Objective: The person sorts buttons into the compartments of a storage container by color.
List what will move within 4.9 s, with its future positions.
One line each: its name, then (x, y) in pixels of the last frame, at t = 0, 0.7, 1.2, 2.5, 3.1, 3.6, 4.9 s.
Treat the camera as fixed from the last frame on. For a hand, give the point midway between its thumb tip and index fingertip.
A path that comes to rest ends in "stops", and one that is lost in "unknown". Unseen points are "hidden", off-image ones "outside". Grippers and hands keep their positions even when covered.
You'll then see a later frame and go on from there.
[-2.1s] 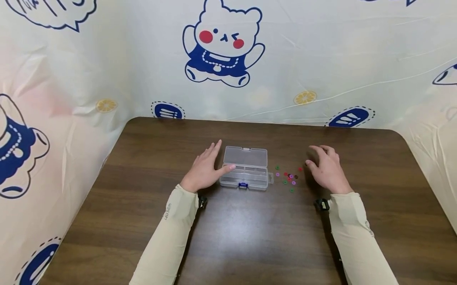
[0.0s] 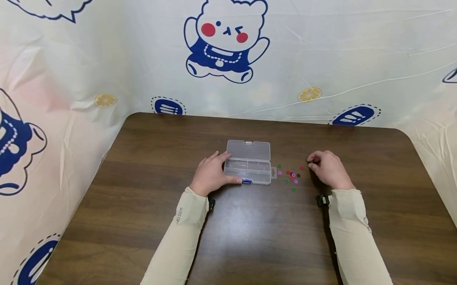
dark brown button: (309, 162) (310, 163) (306, 162) (278, 154) (274, 157) (269, 160) (265, 166)
right hand: (303, 163) (305, 165) (302, 162) (274, 156) (269, 157) (263, 160) (264, 162)

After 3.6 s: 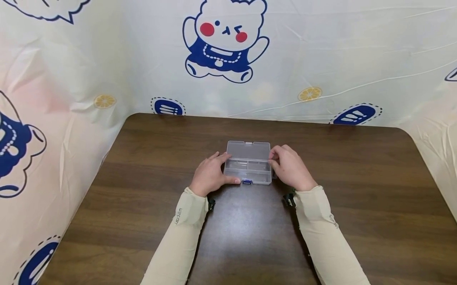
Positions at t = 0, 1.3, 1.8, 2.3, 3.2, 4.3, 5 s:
right hand: (264, 160) (264, 162) (274, 158) (284, 157) (291, 169) (293, 176) (295, 176)

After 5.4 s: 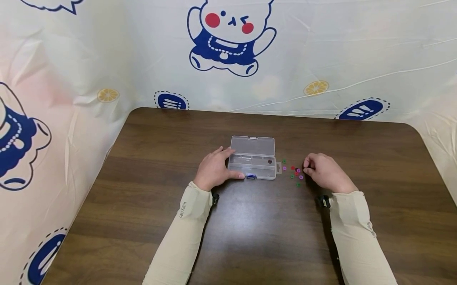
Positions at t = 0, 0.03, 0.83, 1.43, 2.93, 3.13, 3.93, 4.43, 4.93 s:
dark brown button: (304, 168) (304, 168) (298, 164) (290, 162) (277, 161) (274, 160) (267, 160) (263, 159) (262, 159)
right hand: (299, 170) (299, 169) (293, 164) (286, 163) (272, 161) (269, 162) (262, 161) (258, 160) (257, 160)

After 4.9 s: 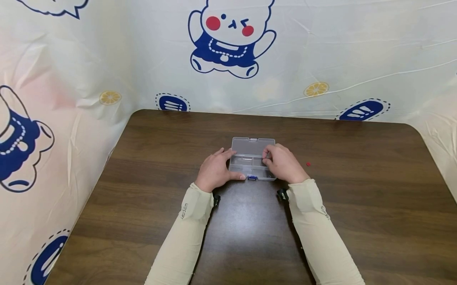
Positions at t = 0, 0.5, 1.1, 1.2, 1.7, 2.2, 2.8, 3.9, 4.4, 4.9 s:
right hand: (258, 160) (259, 159) (271, 158) (273, 158) (283, 158) (289, 160) (291, 167) stops

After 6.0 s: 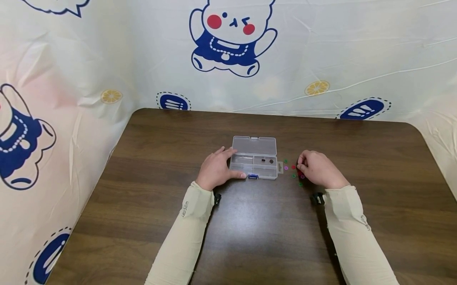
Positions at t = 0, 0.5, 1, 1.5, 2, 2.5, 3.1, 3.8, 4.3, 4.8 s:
dark brown button: (298, 165) (297, 163) (293, 162) (288, 160) (282, 158) (276, 156) (271, 155) (265, 161) stops
right hand: (293, 165) (292, 165) (288, 163) (284, 160) (278, 158) (271, 157) (266, 156) (261, 155) (267, 154) (271, 154)

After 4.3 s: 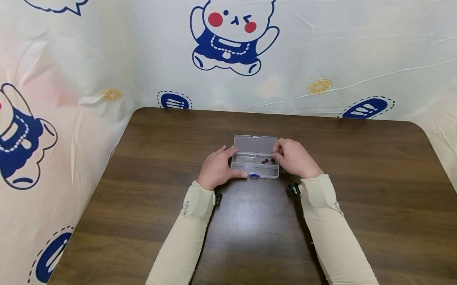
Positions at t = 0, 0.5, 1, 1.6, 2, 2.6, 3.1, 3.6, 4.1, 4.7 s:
right hand: (269, 154) (273, 153) (278, 154) (281, 155) (282, 156) (281, 158) stops

